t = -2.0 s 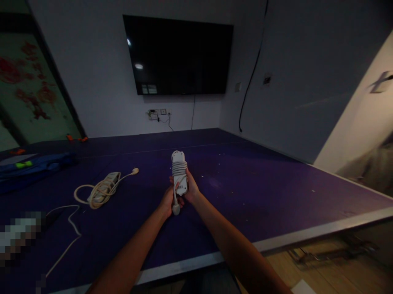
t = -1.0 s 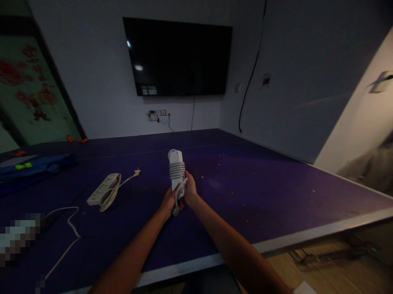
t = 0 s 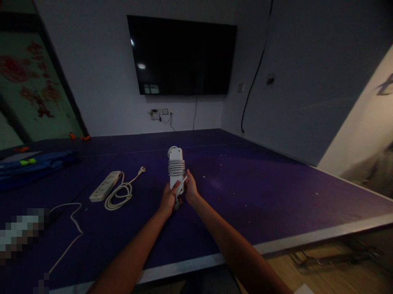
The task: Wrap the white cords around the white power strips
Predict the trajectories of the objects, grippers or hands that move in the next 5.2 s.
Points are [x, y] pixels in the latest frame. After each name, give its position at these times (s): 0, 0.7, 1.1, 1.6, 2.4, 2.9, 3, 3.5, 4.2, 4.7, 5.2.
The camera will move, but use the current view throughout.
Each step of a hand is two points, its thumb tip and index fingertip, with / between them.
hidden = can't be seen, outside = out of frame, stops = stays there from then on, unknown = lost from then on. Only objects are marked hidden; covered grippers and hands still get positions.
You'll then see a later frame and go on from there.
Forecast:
white power strip with blue sockets and attached cord: [176, 170] [171, 169] [168, 171] [162, 178] [174, 183] [168, 180] [169, 179] [174, 180] [166, 183] [174, 182] [175, 184]
left hand: [179, 180]/[180, 182] [176, 179]/[176, 177] [175, 180]/[172, 175] [163, 176]/[167, 179] [174, 182]/[182, 186] [168, 178]/[176, 178] [169, 179]/[177, 179] [179, 183]/[178, 180] [170, 182]/[170, 180] [174, 182]/[180, 182] [174, 180]/[175, 180]
right hand: [186, 170]/[174, 174] [182, 173]/[179, 170] [184, 174]/[179, 170] [200, 167]/[200, 165] [204, 174]/[203, 169] [176, 177]/[176, 188] unknown

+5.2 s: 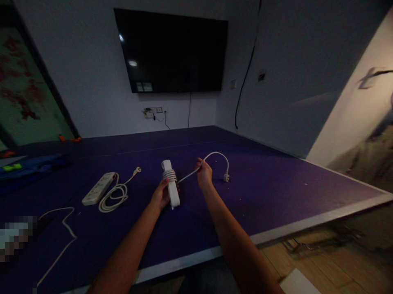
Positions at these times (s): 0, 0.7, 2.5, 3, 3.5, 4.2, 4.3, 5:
right hand: [202, 160]/[199, 160] [207, 161]/[204, 162] [181, 169]/[179, 171] [193, 164]/[191, 163] [174, 173]/[173, 182] [187, 164]/[184, 167] [192, 162]/[187, 164] [183, 168]/[179, 177]

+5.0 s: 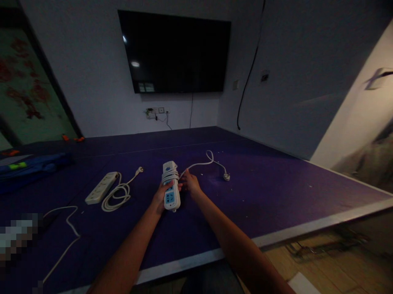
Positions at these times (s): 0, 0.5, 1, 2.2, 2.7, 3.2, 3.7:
left hand: [175, 181]/[175, 177] [174, 179]/[172, 173] [175, 180]/[174, 179] [170, 183]/[176, 177] [169, 177]/[174, 177] [174, 180]/[176, 182] [173, 180]/[174, 180]
right hand: [186, 168]/[181, 177] [181, 173]/[178, 177] [187, 166]/[183, 169] [176, 174]/[178, 183] [185, 168]/[182, 172] [186, 167]/[184, 170] [203, 161]/[200, 164]

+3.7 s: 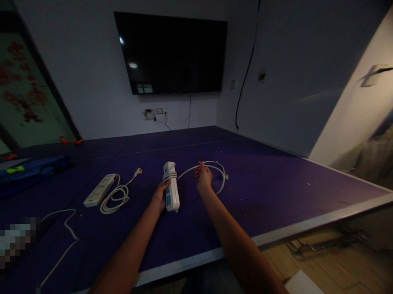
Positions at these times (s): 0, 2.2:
right hand: [201, 161]/[198, 164] [194, 165]/[191, 171]

